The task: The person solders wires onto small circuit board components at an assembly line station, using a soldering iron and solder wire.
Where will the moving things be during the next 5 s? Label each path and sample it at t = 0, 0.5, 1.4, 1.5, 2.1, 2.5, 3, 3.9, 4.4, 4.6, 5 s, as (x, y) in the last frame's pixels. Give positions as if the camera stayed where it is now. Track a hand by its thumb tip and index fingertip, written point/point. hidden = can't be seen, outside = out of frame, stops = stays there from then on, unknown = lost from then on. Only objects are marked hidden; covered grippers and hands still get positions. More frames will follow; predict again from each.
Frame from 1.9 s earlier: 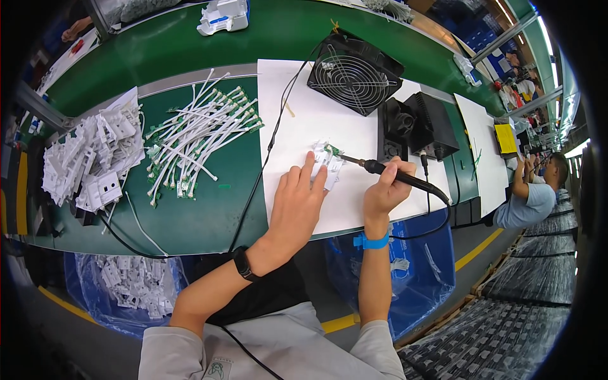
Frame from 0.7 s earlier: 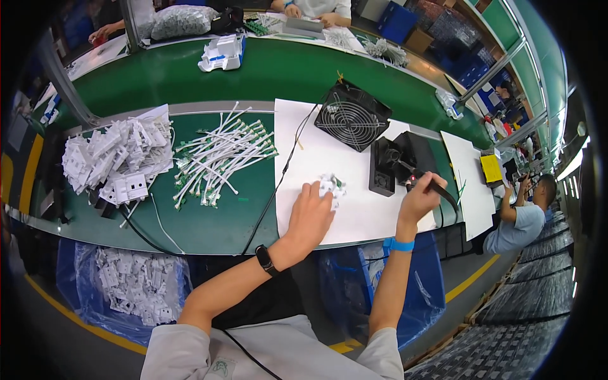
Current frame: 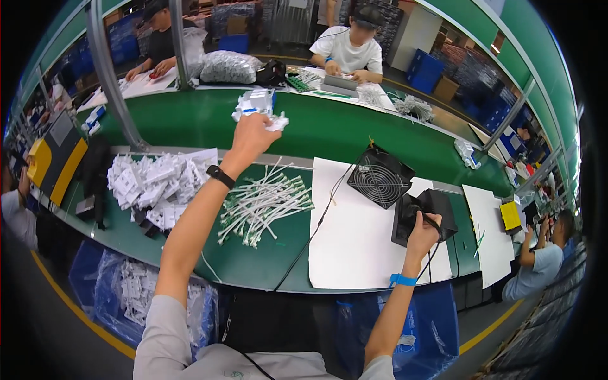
white plastic housing with wired board: (275, 123) (286, 123) (253, 126) stops
white plastic housing: hidden hidden hidden hidden (204, 166) (209, 164) (215, 140) (243, 156) (242, 163) (246, 169) (259, 176)
white wire with green circuit board: hidden hidden hidden hidden hidden (248, 197) (248, 188) (261, 166) (261, 188) (258, 201) (256, 213)
left hand: (277, 133)/(267, 124) (286, 133)/(279, 127) (240, 165)/(237, 151) (226, 168)/(224, 156) (199, 187)/(194, 154) (212, 183)/(199, 149) (227, 154)/(208, 118) (227, 137)/(244, 142) (214, 153)/(245, 152) (222, 156)/(249, 155) (231, 167)/(259, 154)
right hand: (421, 211)/(424, 217) (422, 222)/(424, 216) (276, 233)/(276, 230) (260, 220)/(259, 214) (235, 207)/(235, 202) (227, 209)/(235, 201) (234, 182)/(238, 177) (259, 160)/(258, 150) (265, 175)/(266, 175) (265, 180)/(263, 179) (268, 185)/(263, 185)

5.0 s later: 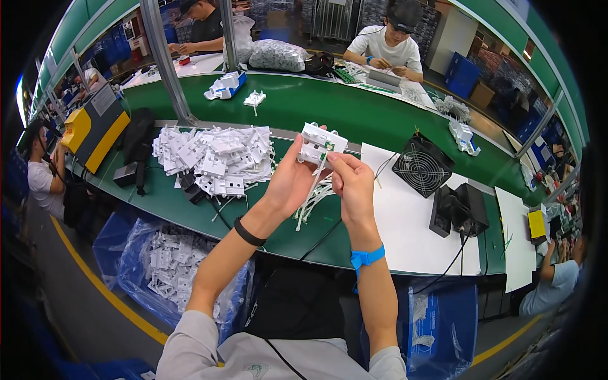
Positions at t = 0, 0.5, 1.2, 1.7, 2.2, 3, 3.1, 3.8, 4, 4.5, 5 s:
white plastic housing: (321, 146) (328, 148) (322, 167) (316, 201) (310, 209) (334, 200) (335, 198) (364, 183) (370, 185) (373, 206) (384, 224)
white wire with green circuit board: (315, 180) (308, 193) (324, 184) (336, 197) (338, 215) (374, 217) (373, 220) (380, 193) (371, 196) (356, 230) (371, 242)
left hand: (297, 134)/(322, 127) (304, 141)/(326, 132) (306, 149)/(323, 150) (320, 164)/(315, 195) (317, 172)/(321, 191) (342, 188)/(332, 191) (345, 187)/(334, 190) (372, 175)/(359, 177) (375, 174)/(367, 181) (383, 196)/(379, 188) (387, 230)/(387, 205)
right hand: (331, 154)/(325, 155) (328, 158)/(322, 157) (338, 165)/(337, 163) (333, 187)/(336, 184) (327, 198)/(328, 199) (365, 203)/(355, 207) (367, 204)/(359, 207) (384, 200)/(381, 196) (364, 215)/(369, 193) (403, 235)/(410, 224) (445, 205)/(452, 206)

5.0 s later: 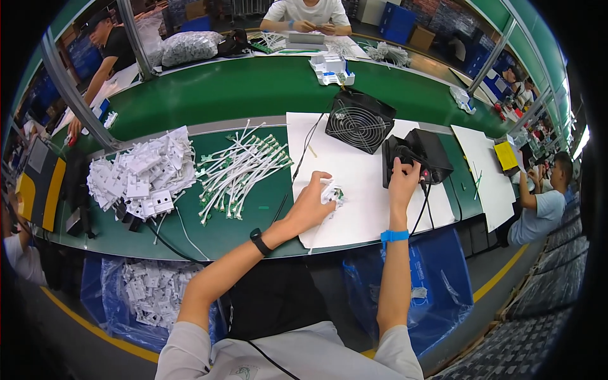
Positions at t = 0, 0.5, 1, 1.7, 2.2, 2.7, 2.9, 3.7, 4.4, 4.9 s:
black soldering iron: (411, 159) (413, 156) (416, 157) (429, 162) (388, 178) (382, 183) (378, 182) (373, 181) (380, 188) (378, 187)
white wire with green circuit board: (321, 218) (321, 211) (321, 209) (312, 203) (305, 199) stops
left hand: (334, 201)/(328, 173) (332, 196)/(330, 179) (331, 196)/(330, 181) (328, 197)/(332, 180) (319, 199)/(330, 182) (317, 207)/(334, 197) (318, 208)/(334, 198) (317, 209)/(331, 198) stops
right hand: (397, 158)/(406, 157) (404, 150)/(408, 149) (408, 148)/(413, 150) (426, 162)/(430, 156) (390, 168)/(390, 174) (390, 176)/(388, 183) (384, 176)/(384, 183) (379, 176)/(380, 184) (386, 181)/(386, 190) (382, 182)/(383, 189)

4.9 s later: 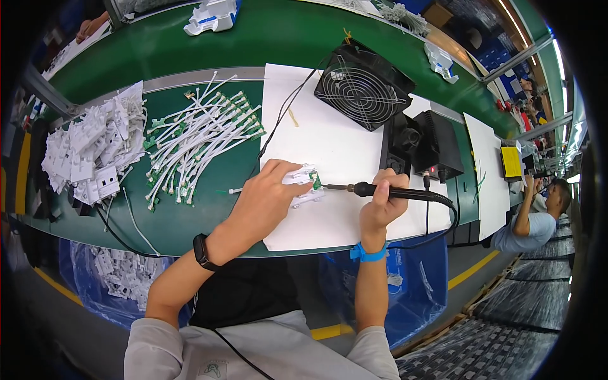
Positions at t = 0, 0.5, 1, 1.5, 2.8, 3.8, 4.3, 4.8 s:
black soldering iron: (377, 191) (376, 193) (381, 188) (377, 190) (367, 184) (387, 190) (376, 184) (370, 181)
white plastic housing: (304, 186) (303, 187) (301, 193) (297, 192) (315, 180) (307, 175) stops
white wire with green circuit board: (274, 185) (272, 186) (271, 192) (274, 197) (304, 183) (306, 175) stops
left hand: (286, 193)/(307, 185) (285, 192)/(306, 184) (295, 189)/(296, 184) (289, 216)/(300, 191) (311, 207)/(313, 188) (299, 197)/(303, 180) stops
right hand: (382, 179)/(380, 186) (382, 179)/(381, 188) (389, 176)/(385, 181) (391, 178)/(385, 187) (374, 170)/(377, 178) (403, 180)/(397, 186) (386, 174)/(385, 180) (379, 170)/(380, 178)

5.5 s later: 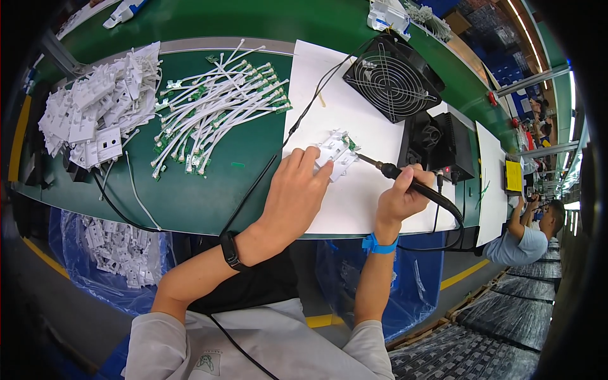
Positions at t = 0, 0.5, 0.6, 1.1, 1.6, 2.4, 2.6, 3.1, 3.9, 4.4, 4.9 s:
black soldering iron: (400, 176) (459, 179) (466, 177) (442, 143) stops
white plastic housing: (336, 155) (342, 151) (344, 157) outside outside (101, 16) stops
white wire with green circuit board: (336, 154) (344, 151) (347, 157) (324, 33) (203, 7) (54, 44) stops
white plastic housing: hidden hidden hidden hidden hidden (147, 57) (139, 62) (149, 46) (164, 140) (192, 171) (242, 145)
white wire with green circuit board: hidden hidden hidden hidden hidden (232, 50) (234, 52) (220, 24) (183, 120) (247, 199) (288, 186)
left hand: (322, 181)/(328, 164) (335, 179)/(328, 164) (336, 181)/(329, 168) (303, 89)/(284, 69) (241, 22)/(237, 14) (141, 62)/(136, 49) (137, 88)/(133, 60) (153, 65)/(147, 34) (185, 72)/(214, 162) (225, 121)/(237, 183) (246, 106)/(244, 144)
right hand: (407, 166)/(405, 174) (471, 180)/(463, 188) (477, 172)/(470, 179) (440, 133)/(440, 135) (437, 143)/(439, 142) (218, 64)/(220, 60) (219, 61)/(221, 57) (220, 4)/(224, 3) (155, 125)/(167, 109) (216, 146)/(226, 121) (277, 129)/(271, 120)

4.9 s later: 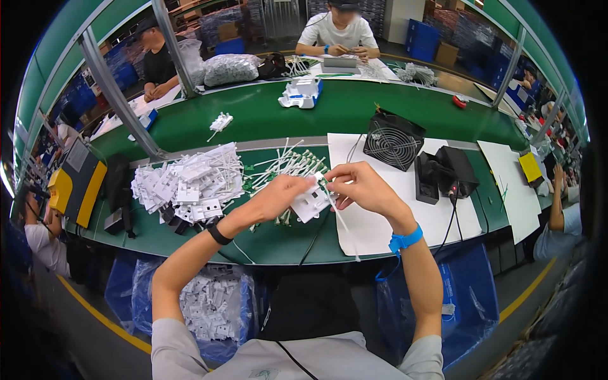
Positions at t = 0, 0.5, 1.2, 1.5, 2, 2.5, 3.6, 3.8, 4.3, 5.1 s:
black soldering iron: (444, 173) (444, 173) (444, 173) (444, 171) (448, 187) (431, 195) (416, 208) stops
white plastic housing: (311, 199) (327, 173) (372, 206) (376, 218) (374, 210) (379, 209) (367, 215) stops
white wire with green circuit board: (340, 218) (340, 185) (359, 224) (365, 229) (380, 228) (385, 235) (356, 232) (355, 233) (355, 233) (351, 230)
left hand: (311, 175)/(311, 200) (337, 165)/(326, 172) (379, 205)/(372, 189) (382, 217)/(376, 203) (376, 212)/(371, 189) (385, 236)/(384, 208) (353, 233)/(372, 215) (353, 232)/(371, 214) (353, 233)/(372, 215) (347, 226)/(371, 214)
right hand: (329, 185)/(324, 183) (356, 188)/(350, 191) (429, 182)/(437, 180) (437, 168)/(442, 169) (446, 186)/(449, 182) (432, 192)/(432, 190) (420, 198)/(421, 200) stops

